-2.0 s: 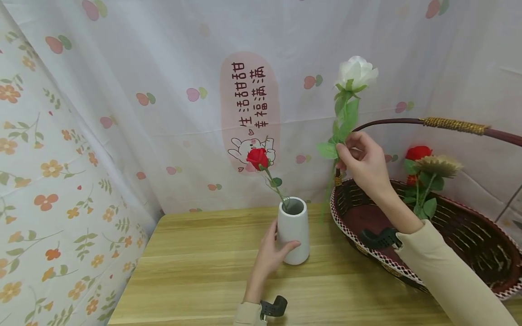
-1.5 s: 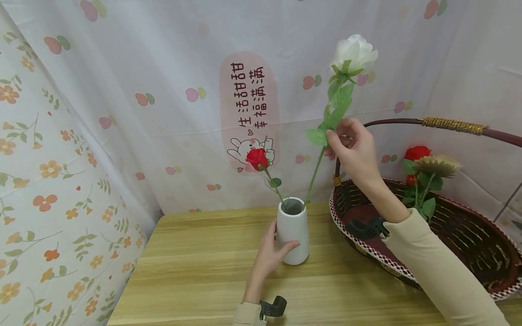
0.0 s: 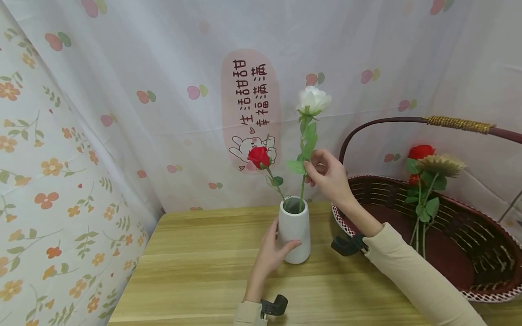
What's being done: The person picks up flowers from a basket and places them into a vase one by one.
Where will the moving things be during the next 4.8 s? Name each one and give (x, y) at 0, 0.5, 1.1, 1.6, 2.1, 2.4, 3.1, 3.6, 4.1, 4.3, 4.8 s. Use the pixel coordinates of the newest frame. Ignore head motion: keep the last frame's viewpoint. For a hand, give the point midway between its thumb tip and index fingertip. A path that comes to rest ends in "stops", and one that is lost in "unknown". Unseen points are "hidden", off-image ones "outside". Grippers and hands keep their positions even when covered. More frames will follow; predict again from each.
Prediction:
white rose: (308, 141) (299, 154) (292, 169) (285, 174) (285, 176) stops
right hand: (309, 163) (303, 175) (299, 189) (298, 196) (298, 198) (298, 199) (298, 196) (309, 188) (328, 189) (336, 189) (358, 186)

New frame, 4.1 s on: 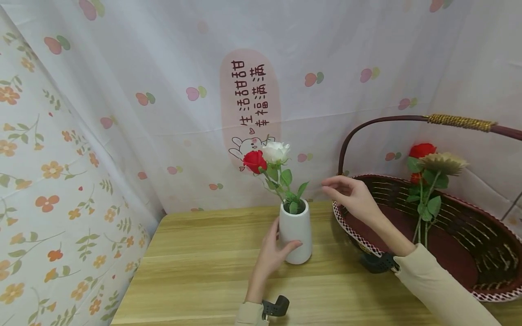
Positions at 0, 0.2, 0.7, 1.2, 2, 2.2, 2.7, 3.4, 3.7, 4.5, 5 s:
pale yellow sunflower: (432, 187) (432, 187) (432, 187) (432, 187) (432, 187) (432, 187) (432, 187) (432, 189) (435, 188) (428, 179) (429, 171)
right hand: (328, 189) (336, 189) (359, 186) (389, 180) (429, 177) (436, 181) (436, 191) (436, 198) (434, 197) (432, 180) (434, 168)

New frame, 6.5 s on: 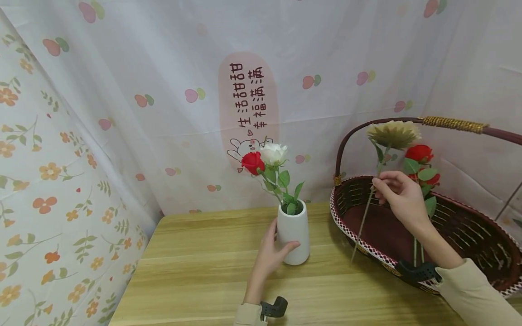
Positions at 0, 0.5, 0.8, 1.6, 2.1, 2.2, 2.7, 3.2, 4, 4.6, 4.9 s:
pale yellow sunflower: (378, 175) (368, 169) (364, 158) (354, 129) (345, 124) (345, 124) (334, 134) (323, 147) (312, 155) (302, 168) (300, 174)
right hand: (380, 181) (371, 176) (366, 167) (353, 137) (347, 127) (346, 127) (337, 136) (326, 150) (314, 159) (304, 175) (302, 183)

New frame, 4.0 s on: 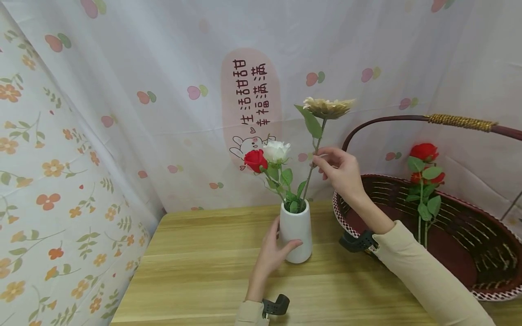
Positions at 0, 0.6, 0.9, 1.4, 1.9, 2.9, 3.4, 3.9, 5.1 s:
pale yellow sunflower: (316, 153) (305, 166) (303, 172) (301, 178) stops
right hand: (318, 157) (307, 174) (305, 181) (304, 187) (303, 190) (314, 192) (336, 193) (357, 189) (412, 181)

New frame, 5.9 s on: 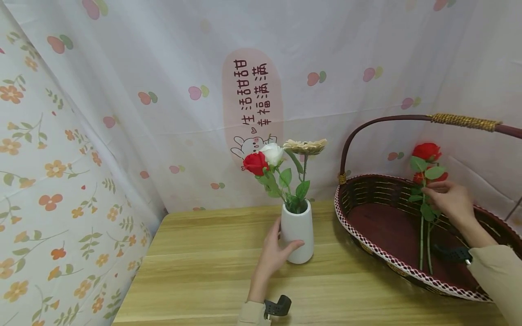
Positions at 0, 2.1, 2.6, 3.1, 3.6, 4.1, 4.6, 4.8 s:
large red rose: (424, 186) (427, 183) (426, 176) (428, 168) (418, 167) (395, 176) (383, 186) (376, 189)
right hand: (430, 188) (431, 199) (430, 184) (432, 168) (419, 170) (396, 183) (383, 194) (377, 197)

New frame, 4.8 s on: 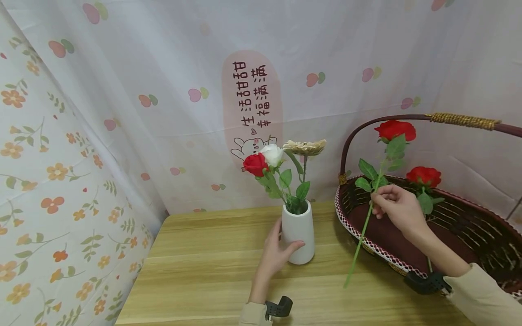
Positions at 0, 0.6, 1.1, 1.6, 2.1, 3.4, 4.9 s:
large red rose: (375, 189) (360, 181) (365, 157) (370, 137) (373, 126) (341, 157) (317, 178)
right hand: (377, 196) (362, 190) (367, 165) (371, 145) (373, 134) (341, 163) (319, 186)

